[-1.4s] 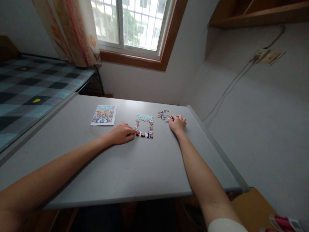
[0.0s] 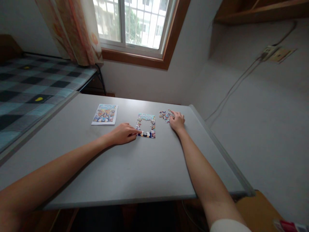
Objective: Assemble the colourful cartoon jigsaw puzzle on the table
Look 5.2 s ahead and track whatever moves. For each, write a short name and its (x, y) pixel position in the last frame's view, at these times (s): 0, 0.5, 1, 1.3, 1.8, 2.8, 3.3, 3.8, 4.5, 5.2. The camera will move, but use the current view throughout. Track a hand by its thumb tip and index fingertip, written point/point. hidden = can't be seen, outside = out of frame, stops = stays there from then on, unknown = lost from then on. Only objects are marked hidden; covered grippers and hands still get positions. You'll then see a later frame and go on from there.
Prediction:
right hand: (172, 117)/(170, 112) (170, 116)/(168, 113) (167, 118)/(167, 116) (166, 118)/(168, 116) (167, 117)/(169, 118) (178, 114)/(179, 116) (179, 115)/(179, 117) (175, 116)/(174, 115) (169, 117)/(168, 114) (163, 119)/(161, 117)

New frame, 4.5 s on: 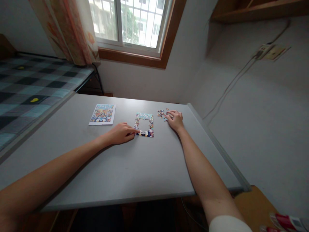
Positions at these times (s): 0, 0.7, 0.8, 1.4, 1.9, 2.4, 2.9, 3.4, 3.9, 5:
right hand: (168, 116)/(166, 113) (162, 118)/(160, 116) (163, 117)/(161, 115) (172, 115)/(170, 114) (174, 115)/(172, 113) (167, 117)/(166, 114) (176, 116)/(174, 113) (180, 117)/(178, 114) (180, 118)/(177, 114) (173, 117)/(174, 117)

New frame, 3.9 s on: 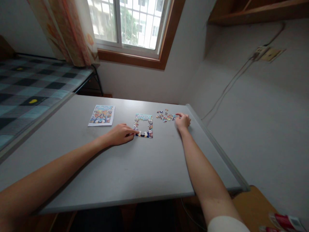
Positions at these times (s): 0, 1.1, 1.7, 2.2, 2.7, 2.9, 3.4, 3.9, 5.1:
yellowish multicoloured jigsaw piece: hidden hidden hidden (158, 117) (158, 117) (158, 117) (158, 117) (158, 116) (178, 116)
right hand: (179, 118)/(176, 115) (172, 118)/(173, 117) (173, 116)/(175, 117) (176, 116)/(176, 117) (166, 117)/(165, 116) (168, 117)/(166, 116) (167, 117)/(167, 115) (158, 119)/(158, 115) (178, 113)/(179, 115)

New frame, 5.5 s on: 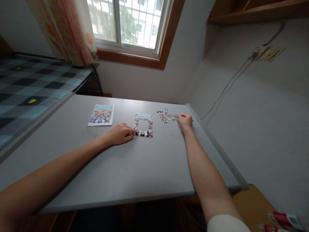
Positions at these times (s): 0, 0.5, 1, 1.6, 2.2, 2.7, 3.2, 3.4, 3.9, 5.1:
right hand: (178, 115)/(178, 116) (177, 116)/(179, 116) (171, 120)/(174, 119) (171, 119)/(172, 118) (169, 119)/(171, 119) (178, 112)/(180, 114) unknown

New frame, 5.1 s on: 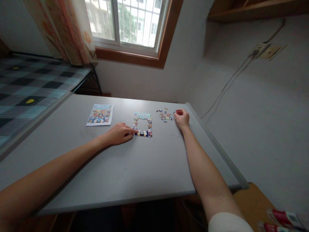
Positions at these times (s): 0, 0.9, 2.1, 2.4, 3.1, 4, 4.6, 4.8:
blue jigsaw piece: (174, 113) (141, 130) stops
right hand: (175, 114)/(174, 111) (141, 130)/(141, 131) stops

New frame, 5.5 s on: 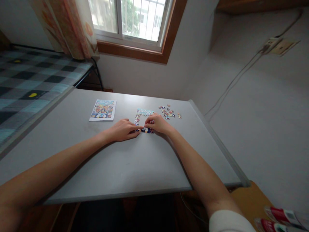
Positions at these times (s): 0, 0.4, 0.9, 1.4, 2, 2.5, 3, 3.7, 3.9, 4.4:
dark blue and white jigsaw piece: (163, 108) (163, 108) (163, 108) (163, 108) (163, 108) (163, 108) (162, 108) (163, 108) (164, 107) (156, 117)
left hand: (139, 133)/(143, 130) (134, 124)/(137, 121) (134, 126)/(136, 122) stops
right hand: (145, 126)/(146, 127) (144, 126)/(146, 126) (143, 126)/(145, 126) (187, 106)/(183, 103) (179, 112)/(177, 111) (167, 108)/(167, 108) (163, 108)/(164, 108) (164, 109)/(166, 108) (165, 108)/(166, 107) (157, 116)/(160, 115)

